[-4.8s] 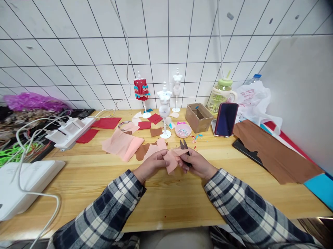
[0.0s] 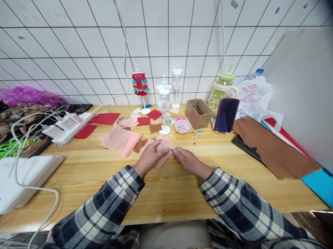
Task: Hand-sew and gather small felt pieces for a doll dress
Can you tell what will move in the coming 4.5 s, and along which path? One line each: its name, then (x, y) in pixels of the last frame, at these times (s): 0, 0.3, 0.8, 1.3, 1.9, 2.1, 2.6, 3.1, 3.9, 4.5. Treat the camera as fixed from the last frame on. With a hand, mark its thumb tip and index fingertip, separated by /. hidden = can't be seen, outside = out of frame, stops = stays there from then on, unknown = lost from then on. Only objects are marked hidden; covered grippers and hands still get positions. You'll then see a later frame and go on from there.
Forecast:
left hand: (171, 150)/(169, 144) (170, 150)/(169, 143) (171, 151)/(170, 144) (168, 145)/(169, 150) (171, 150)/(172, 147) (169, 149)/(170, 148) (167, 146)/(168, 152) (166, 149)/(168, 146) (167, 146)/(168, 148) (168, 147)/(167, 149)

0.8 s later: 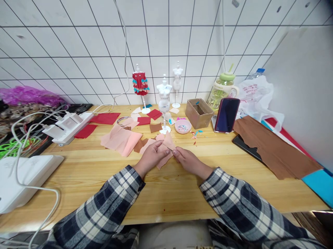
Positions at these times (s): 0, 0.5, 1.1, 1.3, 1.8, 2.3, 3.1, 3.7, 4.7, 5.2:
small pink felt piece: (166, 150) (165, 152) (167, 153) (167, 153) (164, 156) (166, 156) (167, 156) (165, 158) (168, 154) (168, 155)
left hand: (171, 151)/(170, 144) (168, 145)/(169, 150) (171, 150)/(172, 147) (170, 149)/(171, 148) (168, 146)/(168, 152) (166, 149)/(168, 146) (167, 146)/(168, 148) (168, 147)/(167, 149) (171, 152)/(172, 151) (169, 153)/(172, 148)

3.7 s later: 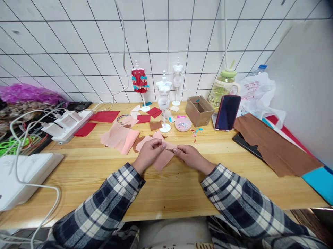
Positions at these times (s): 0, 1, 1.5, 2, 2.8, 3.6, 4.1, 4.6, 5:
right hand: (173, 150)/(178, 158) (173, 150)/(175, 155) (173, 151)/(173, 155) (173, 151)/(174, 155) (172, 151)/(171, 155) stops

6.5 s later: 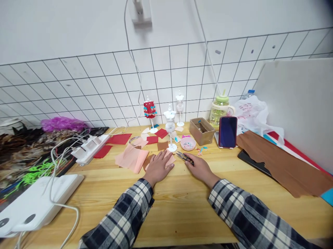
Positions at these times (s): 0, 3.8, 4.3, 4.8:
black thread snips: (184, 158) (181, 162) (176, 158) hidden
small pink felt piece: (169, 159) (164, 154) (164, 157) (183, 154)
left hand: (173, 165)/(172, 153) (165, 169)/(174, 161) (134, 147)/(135, 142) (164, 166)/(165, 161)

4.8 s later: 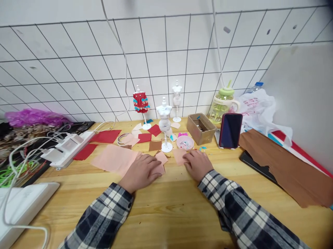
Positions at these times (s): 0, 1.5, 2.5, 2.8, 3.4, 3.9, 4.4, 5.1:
small pink felt piece: (180, 156) (178, 155) (180, 156) (178, 156) (174, 163) stops
small brown felt rectangle: hidden (171, 179) (170, 177) (173, 176) (176, 182) (177, 182) (178, 185) (180, 182)
left hand: (157, 171)/(158, 165) (166, 180)/(172, 178) (166, 181)/(175, 172) (172, 183)/(173, 179) (168, 176)/(169, 175) (171, 179)/(170, 174) (170, 180)/(171, 177) (170, 181)/(174, 175)
right hand: (184, 162)/(183, 158) (182, 160)/(179, 159) (184, 162)/(182, 162) (179, 162)/(178, 162) (176, 169)/(173, 168) (176, 173)/(175, 173) (180, 174)/(177, 167) (180, 170)/(179, 168)

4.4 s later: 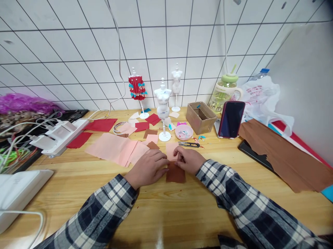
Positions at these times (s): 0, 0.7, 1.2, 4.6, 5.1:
small brown felt rectangle: (176, 173) (177, 170) (174, 166) (172, 161) (172, 155)
thin white tape roll: (121, 128) (121, 128) (121, 128) (79, 132) (118, 127)
left hand: (167, 168)/(168, 164) (168, 169)/(171, 163) (166, 163)/(170, 159) (96, 130)/(74, 119) (121, 133)/(112, 121)
right hand: (177, 163)/(175, 156) (177, 159)/(177, 157) (179, 160)/(175, 158) (176, 159)/(173, 158) (178, 154)/(174, 150)

